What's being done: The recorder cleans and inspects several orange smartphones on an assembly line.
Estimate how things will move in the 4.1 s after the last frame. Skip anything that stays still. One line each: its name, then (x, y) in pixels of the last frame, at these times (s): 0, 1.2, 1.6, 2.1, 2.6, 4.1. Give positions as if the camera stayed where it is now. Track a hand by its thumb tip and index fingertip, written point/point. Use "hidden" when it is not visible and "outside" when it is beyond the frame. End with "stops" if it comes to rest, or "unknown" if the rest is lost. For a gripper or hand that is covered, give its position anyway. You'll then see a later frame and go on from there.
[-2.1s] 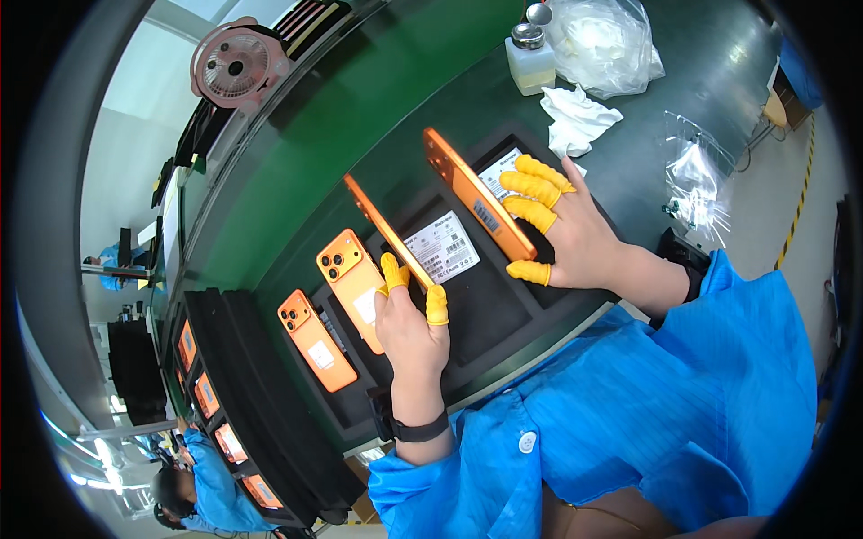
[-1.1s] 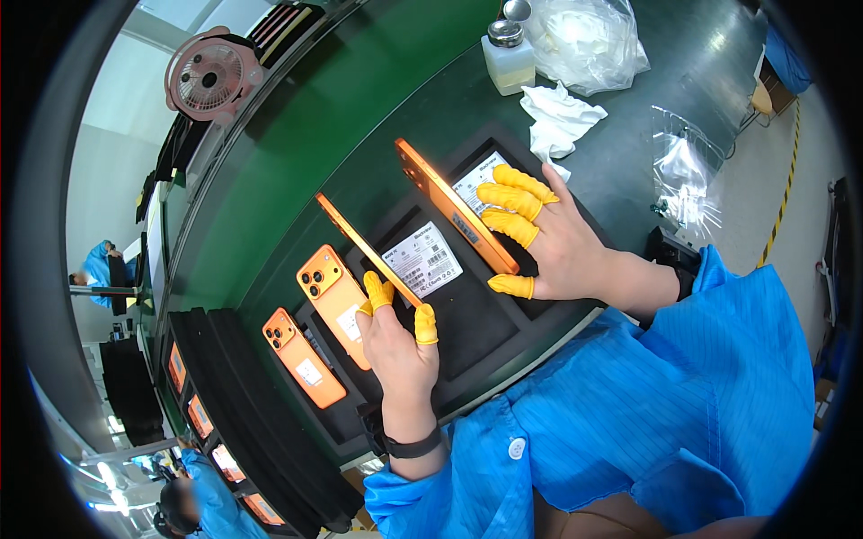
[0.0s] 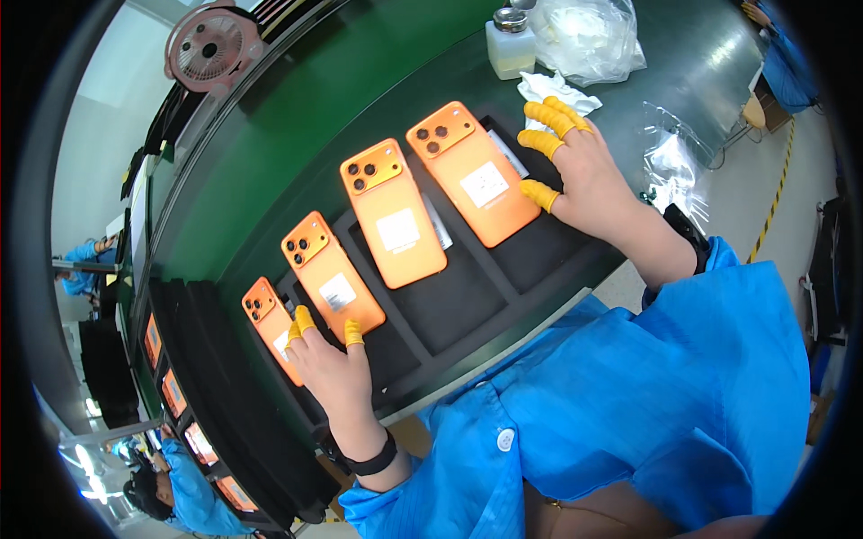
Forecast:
orange smartphone: (332, 276) (314, 292) stops
left hand: (351, 326)/(309, 321) (320, 307)/(314, 303) (365, 318)/(322, 303) (364, 319)/(329, 314) (361, 319)/(327, 312) (361, 319)/(335, 319)
right hand: (529, 184)/(526, 137) (496, 175)/(479, 138) (432, 236)/(427, 220) (444, 224)/(422, 186) (441, 225)/(434, 184) (412, 257)/(387, 202)

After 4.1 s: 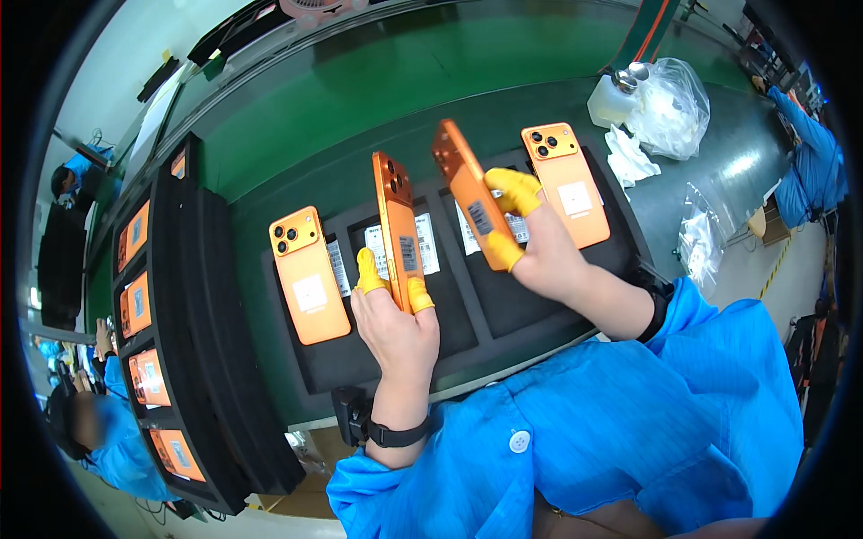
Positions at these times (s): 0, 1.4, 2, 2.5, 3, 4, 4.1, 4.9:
orange smartphone: (309, 275) (309, 275) (309, 275) (309, 275) (309, 275) (313, 270) (314, 269) (307, 315)
orange smartphone: (399, 233) (394, 243) (381, 232) (383, 230) (396, 234) stops
orange smartphone: (473, 193) (487, 194) (485, 182) (486, 179) (485, 191) (482, 205) stops
left hand: (412, 286)/(383, 278) (383, 274)/(362, 252) (335, 245)/(343, 235) (335, 244)/(345, 230) (380, 256)/(361, 239) (336, 309)/(294, 307) (334, 308)/(293, 305) (311, 350)/(303, 325)
right hand: (494, 238)/(492, 179) (513, 181)/(506, 168) (519, 159)/(500, 164) (524, 162)/(500, 159) (518, 187)/(506, 168) (390, 314)/(378, 281) (396, 307)/(386, 272) (356, 328)/(358, 310)

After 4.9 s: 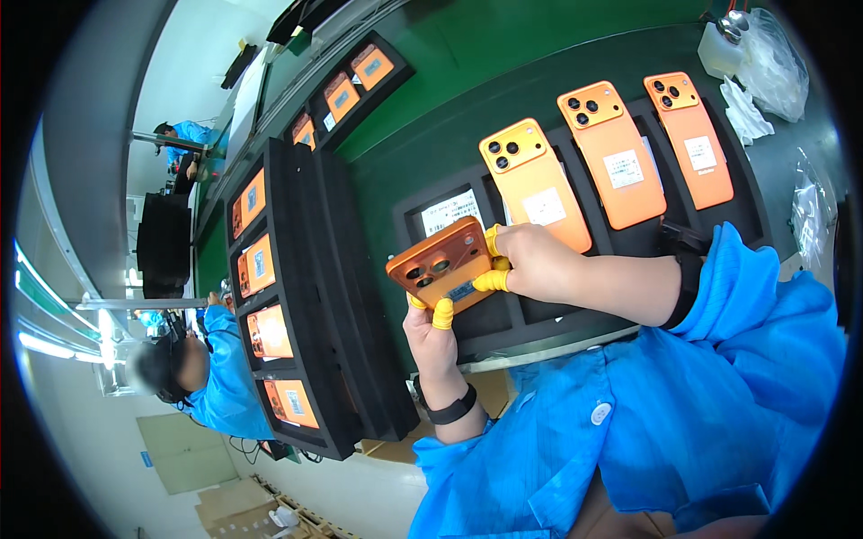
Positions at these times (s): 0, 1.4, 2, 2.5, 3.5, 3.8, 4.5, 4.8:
white cleaning wipe: (750, 124) (738, 116) (726, 21) (728, 29) (732, 42) (656, 4) (446, 188) (384, 219)
left hand: (443, 300)/(435, 276) (417, 296)/(412, 277) (418, 295)/(415, 277) (417, 297)/(413, 279) (441, 288)/(434, 268) (444, 295)/(433, 275) stops
right hand: (489, 279)/(491, 261) (731, 112)/(727, 92) (729, 19)/(729, 10) (753, 123)/(754, 117) (727, 26)/(732, 22) outside (459, 186)/(452, 169) (419, 217)/(409, 209)

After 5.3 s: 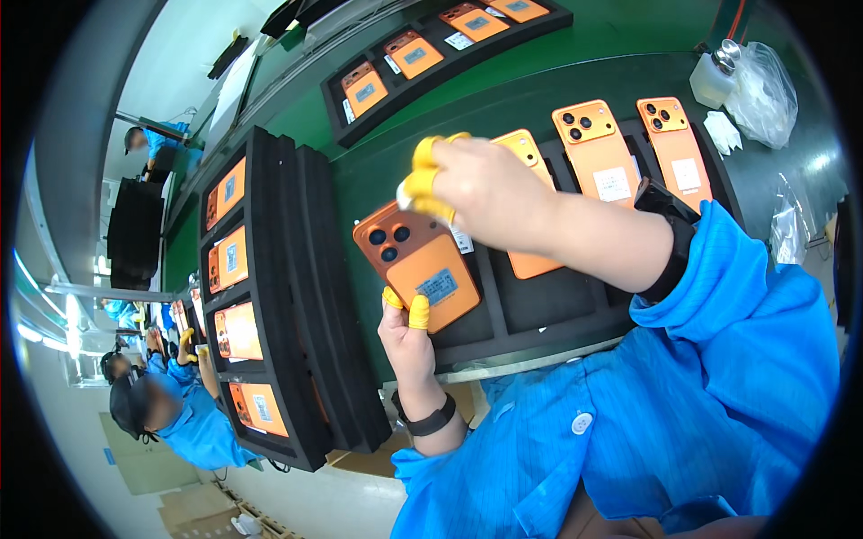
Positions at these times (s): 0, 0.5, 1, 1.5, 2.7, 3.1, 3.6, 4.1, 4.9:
orange smartphone: (417, 264) (395, 274) (434, 277) (395, 242) (431, 226) (429, 231) (421, 233) (413, 233) (413, 233)
white cleaning wipe: (407, 197) (565, 213) (487, 230) (644, 178) (725, 129) (727, 131) (723, 132) (713, 130) (717, 171)
left hand: (420, 298)/(411, 275) (380, 311)/(391, 282) (419, 313)/(440, 283) (380, 260)/(385, 250) (440, 268)/(379, 246) (437, 271)/(378, 252) (407, 269)/(378, 264) (447, 269)/(395, 248) (405, 341)/(372, 337)
right hand: (427, 207)/(416, 193) (555, 195)/(546, 177) (492, 222)/(480, 205) (657, 172)/(648, 157) (741, 165)/(729, 144) (742, 166)/(731, 146) (738, 166)/(726, 148) (707, 158)/(712, 135) (725, 223)/(737, 201)

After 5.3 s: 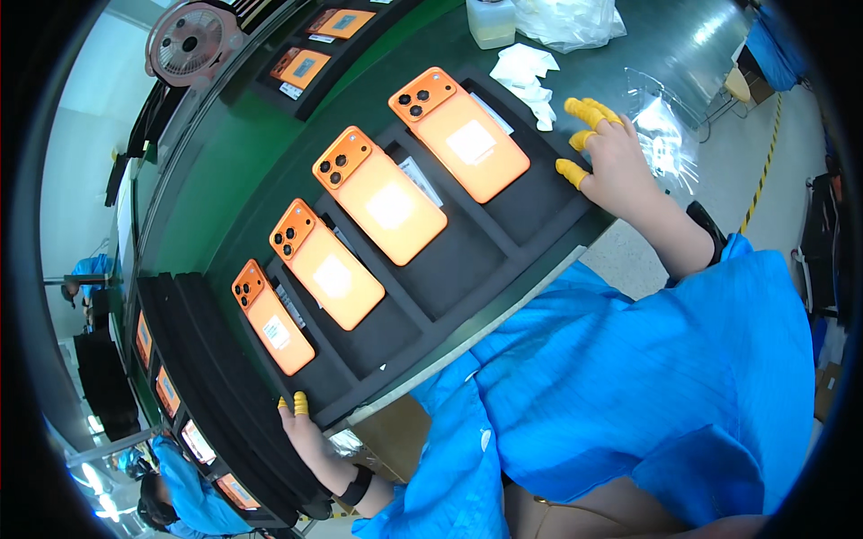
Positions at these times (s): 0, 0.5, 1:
orange smartphone: (274, 318) (255, 306) (271, 312)
orange smartphone: (326, 264) (304, 254) (323, 264)
orange smartphone: (380, 195) (364, 187) (378, 198)
black foam tray: (380, 263) (368, 242) (378, 265)
left hand: (296, 398)/(286, 390) (251, 396)/(250, 381) (283, 358)/(254, 347)
right hand: (573, 171)/(584, 151) (558, 109)/(576, 98) (551, 124)/(546, 99)

